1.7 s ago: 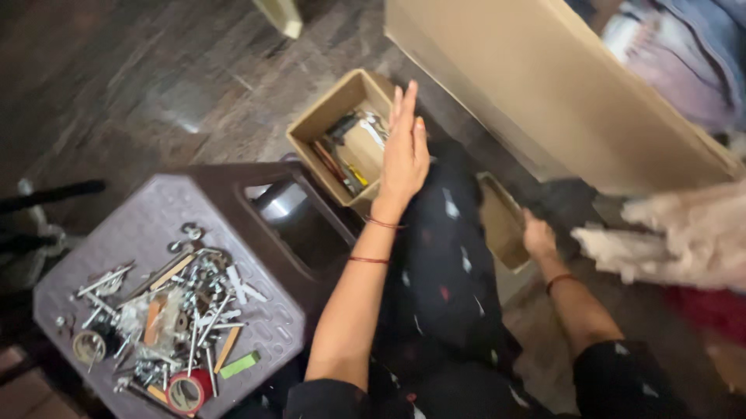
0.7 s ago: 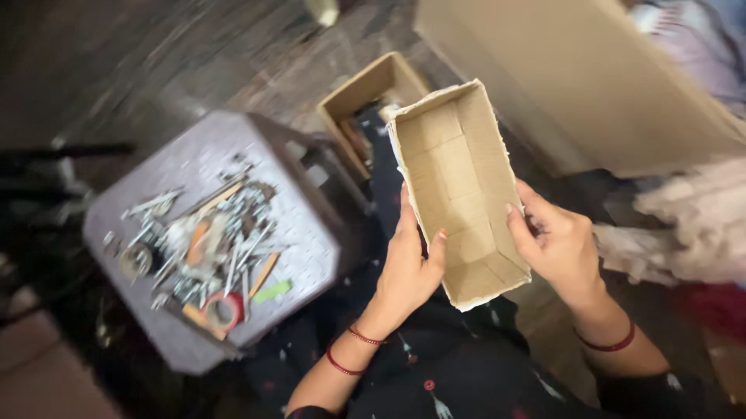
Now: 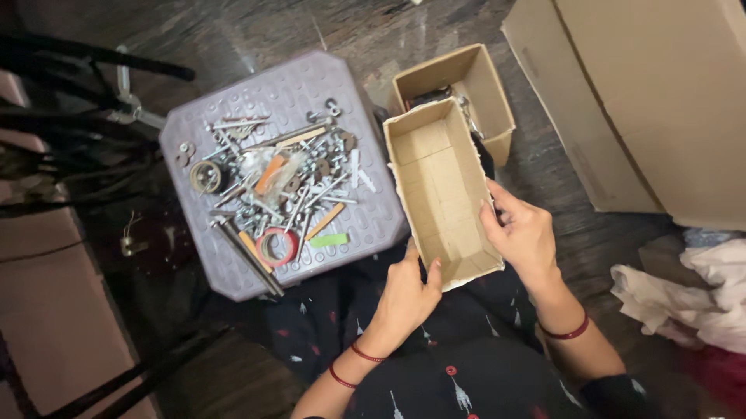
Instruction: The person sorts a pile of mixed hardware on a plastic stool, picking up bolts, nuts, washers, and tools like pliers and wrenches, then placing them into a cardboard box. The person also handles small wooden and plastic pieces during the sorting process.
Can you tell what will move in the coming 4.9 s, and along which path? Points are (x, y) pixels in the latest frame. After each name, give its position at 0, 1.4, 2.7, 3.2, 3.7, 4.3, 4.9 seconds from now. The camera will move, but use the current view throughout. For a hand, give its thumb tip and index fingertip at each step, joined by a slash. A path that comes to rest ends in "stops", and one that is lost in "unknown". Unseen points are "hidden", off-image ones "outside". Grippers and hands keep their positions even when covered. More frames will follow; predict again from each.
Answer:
small torn-edged cardboard box: (443, 194) (429, 183) stops
pair of long dark bolts: (247, 255) (247, 255) (247, 255) (247, 255) (246, 248) (233, 254) (309, 266)
pair of silver bolts: hidden (329, 197) (331, 202) (308, 189) (316, 197) stops
left hand: (437, 261)/(423, 232) (312, 193)/(309, 191) (320, 209)/(329, 202) (214, 234)/(195, 245) (210, 224)/(206, 246) (188, 239)/(200, 254) (265, 245)/(281, 253)
right hand: (485, 203)/(489, 178) (339, 205)/(335, 198) (338, 217)/(335, 208) (310, 203)/(314, 189) (269, 285)/(270, 273) (244, 298)/(249, 274) (305, 304)/(293, 291)

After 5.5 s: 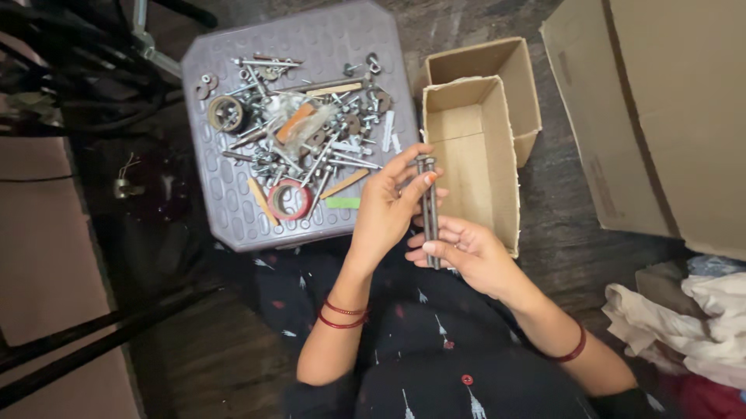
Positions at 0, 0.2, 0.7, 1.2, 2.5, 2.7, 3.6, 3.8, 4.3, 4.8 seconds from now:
pair of long dark bolts: (429, 212) (439, 212) (450, 207) (458, 211) (279, 219) (231, 192) (238, 185) stops
pair of silver bolts: (353, 161) (353, 161) (353, 161) (353, 161) (353, 161) (353, 161) (351, 150) (349, 150) (368, 144) (445, 178)
left hand: (430, 176)/(430, 148) (442, 178)/(443, 150) (449, 175)/(454, 150) (459, 179)/(465, 153) (266, 209)/(277, 212) (217, 172)/(226, 188) (215, 178)/(200, 172) (254, 173)/(248, 165) (341, 183)/(332, 165) (460, 191)/(463, 182)
right hand: (432, 247)/(418, 224) (438, 245)/(424, 221) (455, 237)/(443, 211) (464, 231)/(450, 218) (301, 248)/(298, 230) (267, 227)/(253, 210) (370, 156)/(372, 144) (362, 164)/(370, 152) (383, 160)/(381, 163) (468, 195)/(455, 182)

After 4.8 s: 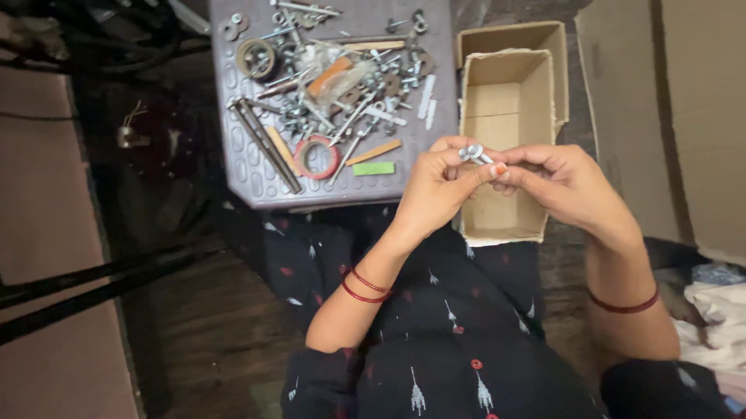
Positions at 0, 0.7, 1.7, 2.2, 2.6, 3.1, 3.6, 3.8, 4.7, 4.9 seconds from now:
small torn-edged cardboard box: (507, 145) (515, 150) (569, 204) (578, 203) (567, 207) (562, 197) (559, 197) (559, 195) (551, 193) (551, 193)
pair of silver bolts: (480, 157) (484, 215) hidden hidden (487, 171) (471, 172) (469, 173) (464, 173) hidden hidden
left hand: (497, 170)/(500, 162) (468, 213)/(468, 185) (475, 197)/(500, 173) (507, 146)/(528, 134) (470, 226)/(476, 209) (455, 220)/(470, 201) (451, 218)/(465, 201) (450, 219)/(464, 200) (334, 126)/(334, 125) (343, 121)/(336, 123)
right hand: (505, 175)/(490, 162) (508, 209)/(508, 212) (526, 215)/(516, 197) (529, 253)/(512, 226) (517, 240)/(516, 213) (480, 174)/(480, 167) (470, 176)/(471, 181) (468, 182)/(467, 186) (420, 130)/(421, 120) (401, 105)/(392, 90)

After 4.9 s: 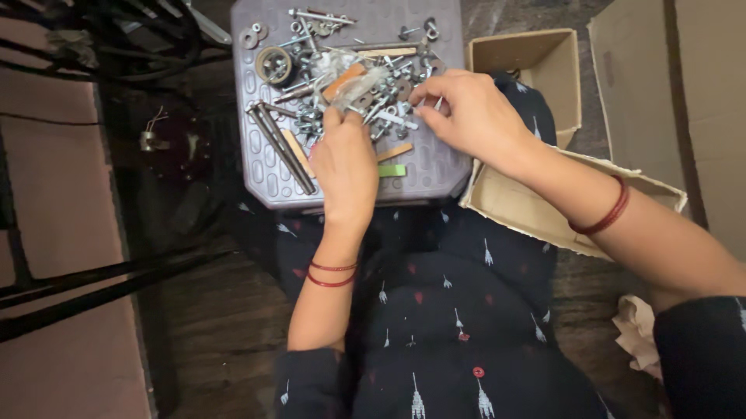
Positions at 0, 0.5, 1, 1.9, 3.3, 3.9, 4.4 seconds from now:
thin silver bolt: (375, 109) (384, 127) (525, 179) (490, 176) stops
thin silver bolt: (364, 167) (364, 167) (364, 167) (364, 167) (376, 140) (513, 192) (498, 184)
left hand: (365, 128)/(357, 129) (374, 133)/(373, 127) (474, 171)/(479, 155) (465, 174)/(469, 164) (365, 167)/(358, 163) (486, 205)/(475, 174) (483, 218)/(480, 182)
right hand: (422, 113)/(414, 99) (399, 124)/(397, 127) (528, 167)/(524, 178) (500, 188)/(502, 187) (392, 127)/(392, 109) (525, 178)/(520, 170) (512, 171)/(507, 169)

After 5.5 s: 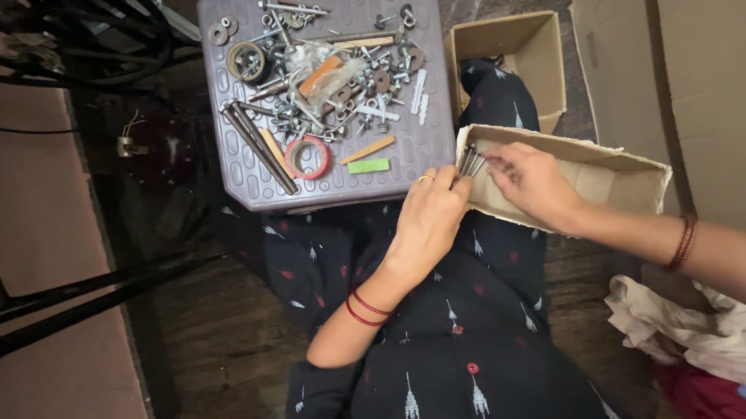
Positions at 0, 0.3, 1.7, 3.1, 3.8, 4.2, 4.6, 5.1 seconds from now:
small torn-edged cardboard box: (562, 182) (561, 183) (554, 186) (515, 173) (537, 187) (563, 186) stops
silver bolt with nut: (307, 112) (307, 112) (307, 112) (285, 92) (451, 162) (496, 181) (485, 177) (480, 167)
left hand: (462, 205)/(466, 185) (455, 202)/(456, 202) (457, 204)/(455, 190) (277, 130)/(253, 99) (441, 186)/(434, 175) (480, 206)/(474, 189) (474, 205)/(469, 176) (468, 205)/(468, 190)
right hand: (492, 171)/(486, 153) (501, 174)/(483, 161) (489, 176)/(490, 168) (308, 95)/(310, 88) (485, 156)/(456, 147) (519, 191)/(493, 178) (506, 189)/(493, 176) (494, 192)/(484, 183)

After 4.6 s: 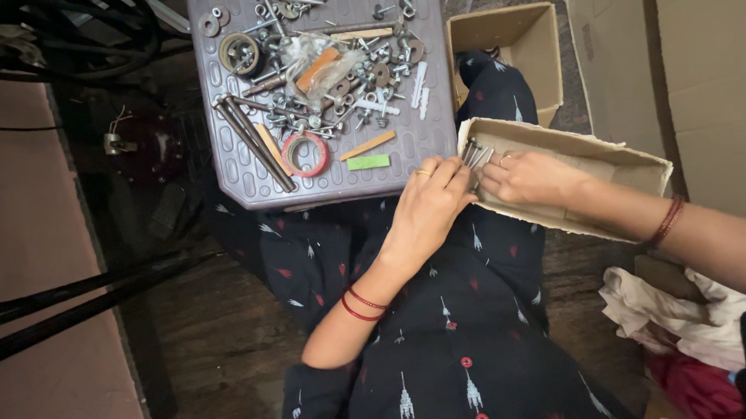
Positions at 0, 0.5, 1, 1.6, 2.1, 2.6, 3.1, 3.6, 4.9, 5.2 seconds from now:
small torn-edged cardboard box: (563, 179) (562, 181) (563, 182) (564, 179) (565, 179) (562, 177) (560, 176) (556, 178) (501, 158) (501, 158)
silver bolt with nut: (481, 172) (477, 163) (478, 159) (477, 165) (479, 168) (477, 167) (477, 165) (473, 154) stops
long silver bolt: outside outside outside outside outside outside outside hidden outside (320, 27)
left hand: (472, 201)/(467, 171) (466, 201)/(466, 186) (462, 203)/(462, 195) (461, 204)/(464, 195) (462, 206)/(464, 200) (463, 206)/(465, 197) (461, 205)/(464, 198) (474, 208)/(469, 153) (355, 110)/(258, 43) (359, 107)/(278, 45)
right hand: (503, 184)/(489, 172) (491, 187)/(480, 178) (492, 184)/(475, 173) (477, 175)/(477, 180) (480, 169)/(487, 185) (477, 168)/(485, 179) (478, 159)/(481, 165) (483, 170)/(489, 148) outside (324, 31)/(318, 15)

